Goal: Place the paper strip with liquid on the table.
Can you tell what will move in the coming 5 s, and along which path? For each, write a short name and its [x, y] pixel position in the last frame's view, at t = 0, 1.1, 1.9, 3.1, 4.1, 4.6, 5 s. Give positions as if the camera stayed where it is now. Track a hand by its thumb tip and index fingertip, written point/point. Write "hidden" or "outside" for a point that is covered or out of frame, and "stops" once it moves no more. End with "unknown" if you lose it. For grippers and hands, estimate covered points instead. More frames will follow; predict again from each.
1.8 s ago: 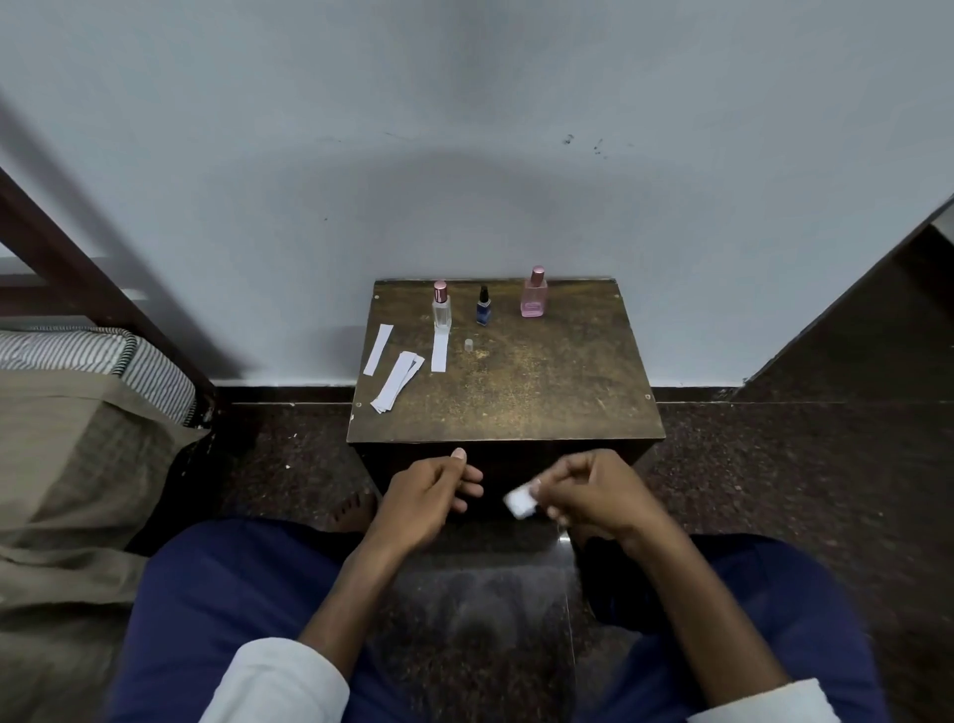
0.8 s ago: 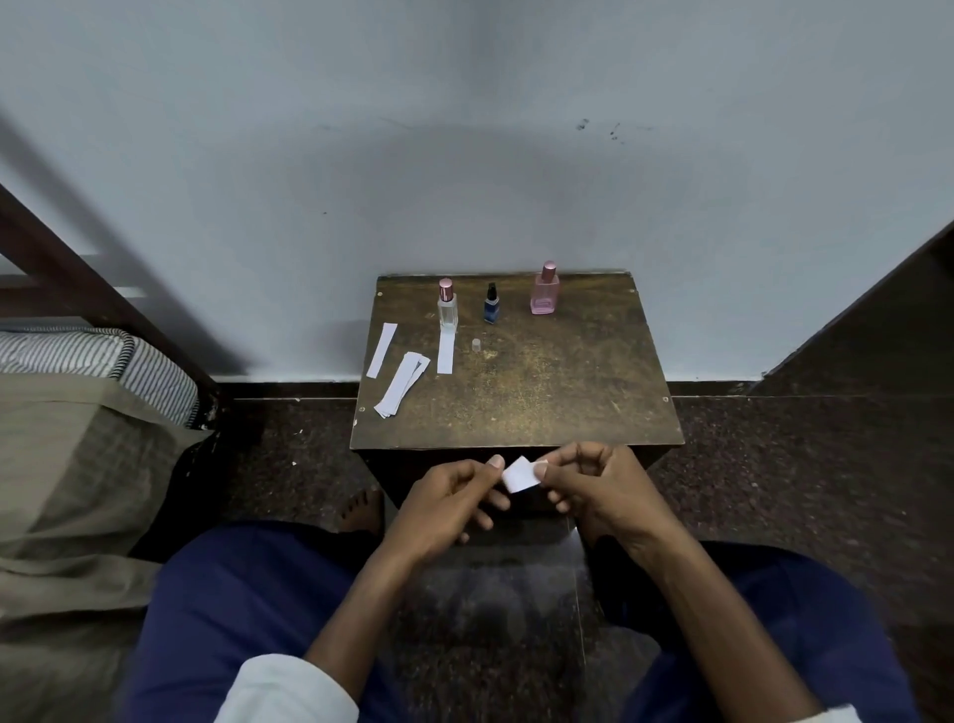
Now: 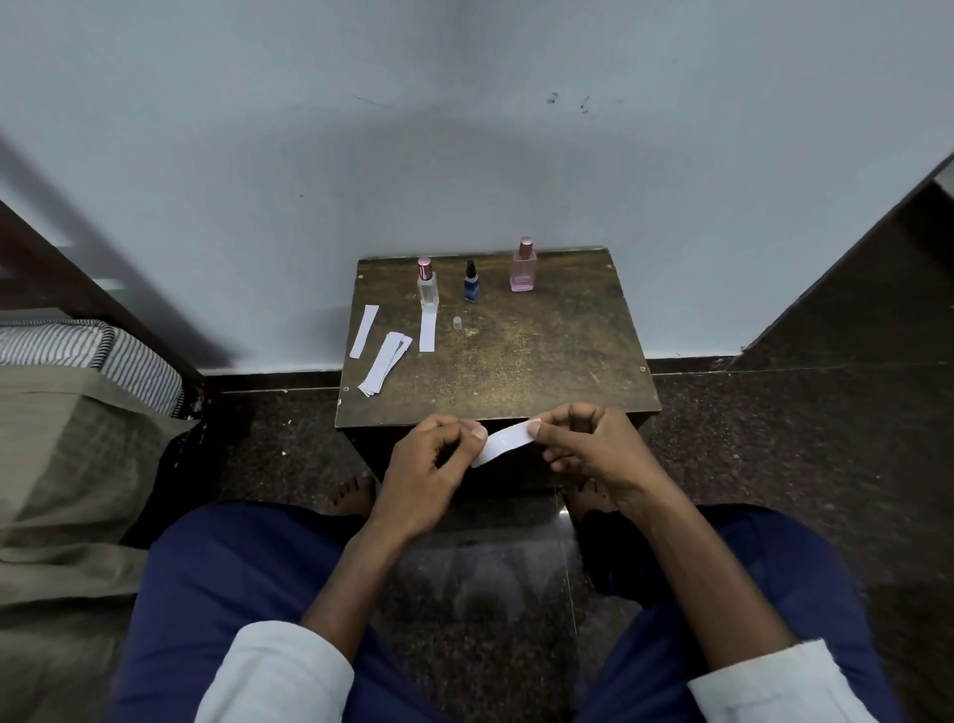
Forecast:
white paper strip: [504, 441] [591, 322] [546, 343] [498, 437] [576, 384] [474, 475] [489, 463]
left hand: [482, 431]/[487, 449] [441, 421]/[440, 418] [425, 406]/[444, 418] [430, 416]/[447, 424] [445, 427]/[454, 433] [498, 479]/[498, 463] [490, 454]/[486, 447]
right hand: [528, 431]/[533, 430] [601, 374]/[602, 366] [572, 386]/[572, 382] [536, 441]/[542, 434] [542, 413]/[548, 403] [497, 481]/[500, 473] [509, 426]/[508, 428]

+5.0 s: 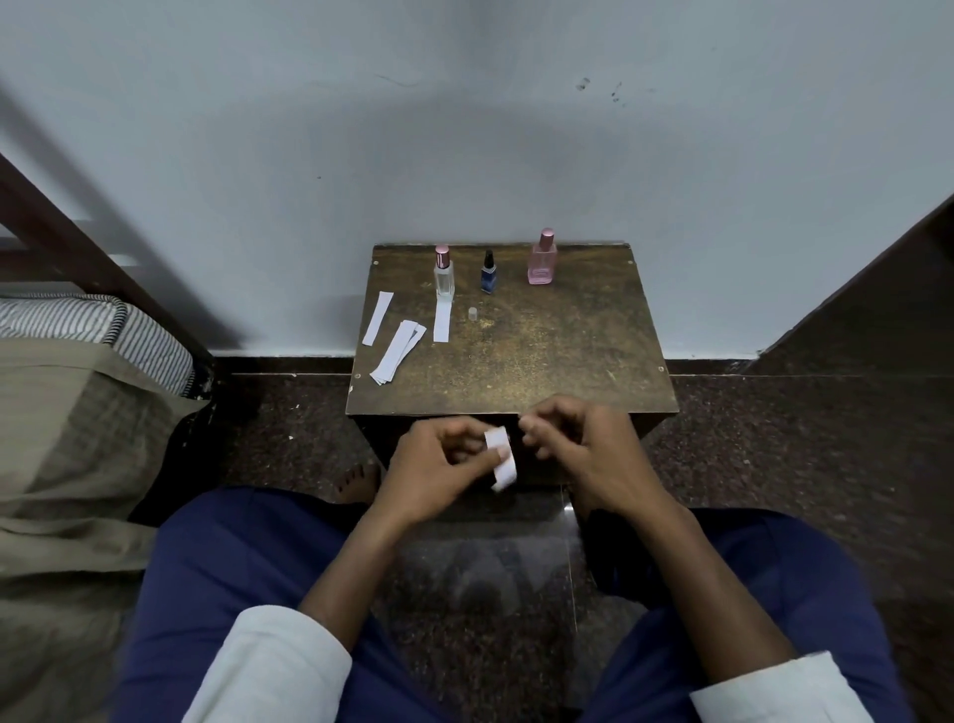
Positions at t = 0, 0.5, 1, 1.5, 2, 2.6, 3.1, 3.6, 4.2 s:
white paper strip: [502, 458] [497, 446] [498, 442] [490, 433] [501, 430] [495, 444] [493, 442] [514, 458] [503, 463]
left hand: [504, 449]/[500, 442] [483, 438]/[485, 441] [486, 429]/[486, 430] [471, 423]/[472, 420] [486, 437]/[489, 439] [485, 448]/[478, 449] [485, 433]/[485, 447] [507, 459]/[505, 465] [503, 463]/[499, 461]
right hand: [526, 422]/[524, 423] [539, 427]/[542, 441] [514, 428]/[503, 461] [516, 447]/[521, 461] [536, 472]/[554, 485] [537, 471]/[555, 484] [539, 470]/[555, 482] [538, 470]/[555, 481] [537, 415]/[520, 449]

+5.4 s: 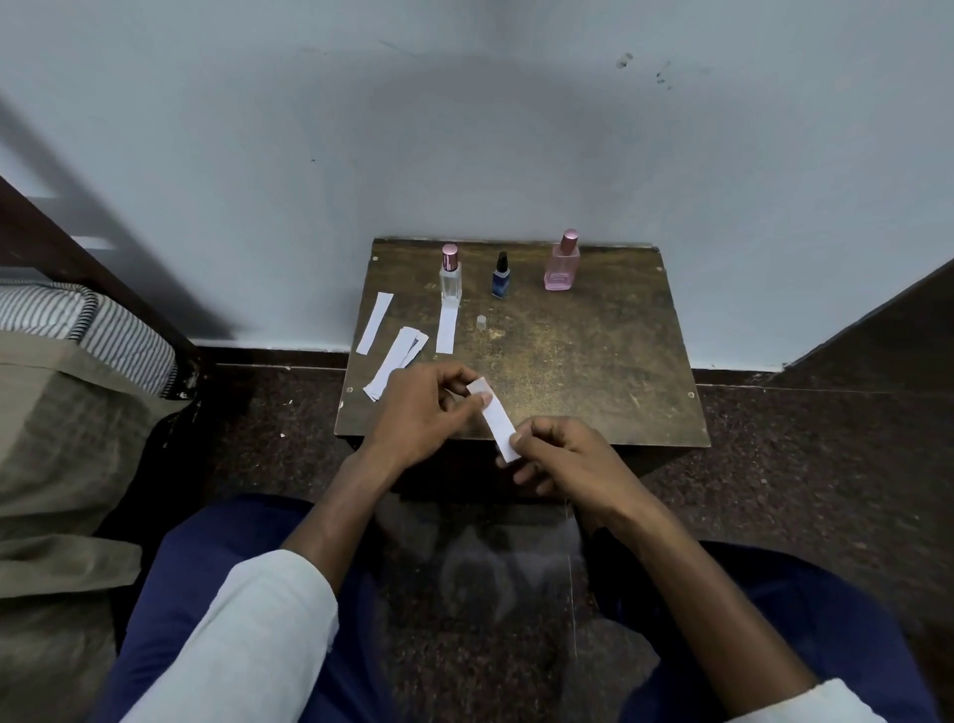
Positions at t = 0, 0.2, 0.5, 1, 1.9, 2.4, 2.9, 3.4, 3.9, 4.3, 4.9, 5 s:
white paper strip: [496, 419] [492, 396] [486, 369] [497, 367] [487, 349] [488, 358] [488, 358] [488, 358] [487, 350] [489, 348] [502, 321] [502, 322]
small clear cap: [481, 322] [481, 322] [481, 322] [481, 322] [501, 296] [508, 249] [510, 252] stops
left hand: [485, 399]/[486, 394] [486, 379]/[483, 375] [485, 350]/[489, 348] [495, 347]/[490, 345] [490, 325]/[478, 325] [506, 292]/[494, 276] [502, 283]/[511, 270] [502, 284]/[510, 274] [483, 334]/[484, 320] [488, 337]/[488, 318] [497, 306]/[498, 288] [497, 306]/[493, 294]
right hand: [512, 433]/[504, 452] [502, 399]/[490, 423] [486, 391]/[481, 407] [534, 333]/[528, 354] [507, 295]/[507, 285] [518, 247]/[520, 242] [514, 255]/[511, 250] [519, 267]/[516, 261] [519, 269]/[520, 252] [507, 281]/[515, 255] stops

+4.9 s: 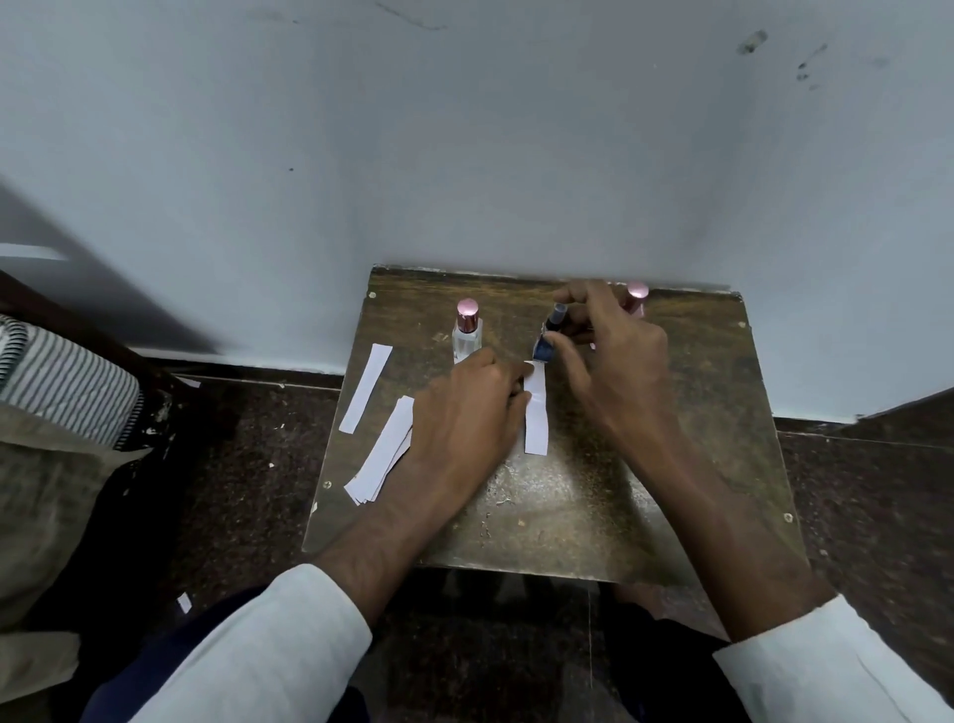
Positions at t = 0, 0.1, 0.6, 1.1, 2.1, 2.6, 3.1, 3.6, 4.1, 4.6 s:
small clear cap: [560, 310] [557, 316] [556, 318] [549, 323] [552, 324] [545, 329] stops
left hand: [527, 379]/[530, 352] [528, 378]/[523, 358] [529, 375]/[518, 367] [530, 376]/[520, 367] [520, 382]/[520, 386] [534, 414]/[522, 380] [509, 406]/[511, 392] [388, 509]/[373, 463] [384, 492]/[356, 474] [360, 464]/[338, 445]
right hand: [551, 337]/[564, 299] [552, 342]/[561, 306] [553, 346]/[560, 309] [549, 350]/[553, 312] [552, 350]/[559, 318] [564, 384]/[575, 341] [578, 401]/[583, 385] [508, 513]/[502, 512] [450, 514]/[448, 515] [415, 460]/[418, 470]

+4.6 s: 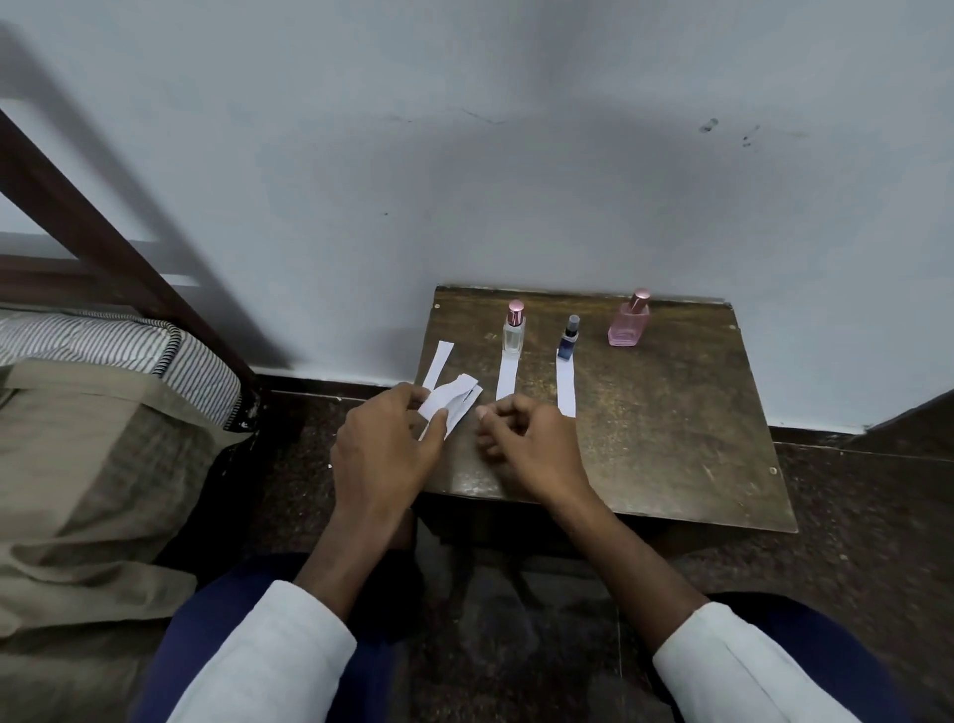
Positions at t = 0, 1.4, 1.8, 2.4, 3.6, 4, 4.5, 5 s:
stack of white paper strips: [449, 400] [441, 416] [448, 424] [462, 428] [477, 396] [478, 393] [472, 403] [486, 401]
white paper strip: hidden hidden [455, 398] [469, 399] [536, 423] [540, 425] [615, 383] [634, 384]
left hand: [444, 407]/[427, 396] [433, 394]/[476, 393] [441, 397]/[479, 393] [448, 381]/[492, 397] [501, 404]/[512, 429] [496, 405]/[505, 422] [462, 395]/[468, 421] [469, 396]/[465, 393]
right hand: [480, 411]/[481, 420] [457, 452]/[460, 407] [474, 425]/[469, 414] [475, 435]/[486, 411] [511, 403]/[510, 390] [506, 411]/[504, 403] [602, 377]/[597, 370] [617, 388]/[620, 380]

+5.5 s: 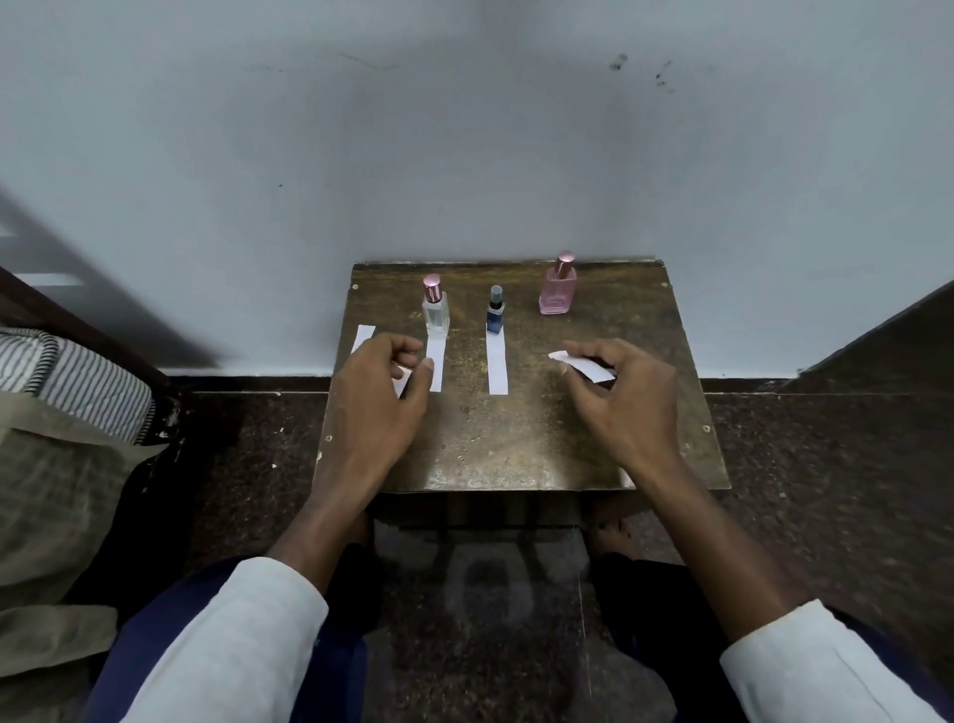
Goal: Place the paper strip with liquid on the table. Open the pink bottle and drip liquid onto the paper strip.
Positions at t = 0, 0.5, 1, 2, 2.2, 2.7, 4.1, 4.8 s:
white paper strip: [583, 365] [570, 384] [572, 400] stops
pink perfume bottle: [558, 292] [558, 292] [558, 292] [569, 331] [572, 347] [567, 350] [577, 349] [668, 391]
metallic pink bottle cap: [563, 264] [563, 264] [563, 264] [587, 295] [589, 311] [587, 313] [620, 347] [620, 347]
left hand: [426, 360]/[419, 349] [513, 375]/[514, 362] [543, 376]/[548, 366] [558, 340]/[539, 308] [565, 355]/[557, 335] [560, 357]/[553, 339] [567, 354]/[561, 337] [563, 375]/[549, 345]
right hand: [564, 365]/[568, 345] [552, 418]/[565, 373] [574, 339]/[595, 303] [580, 332]/[580, 311] [582, 348]/[583, 327] [591, 324]/[593, 302] [621, 326]/[616, 309] [661, 366]/[658, 366]

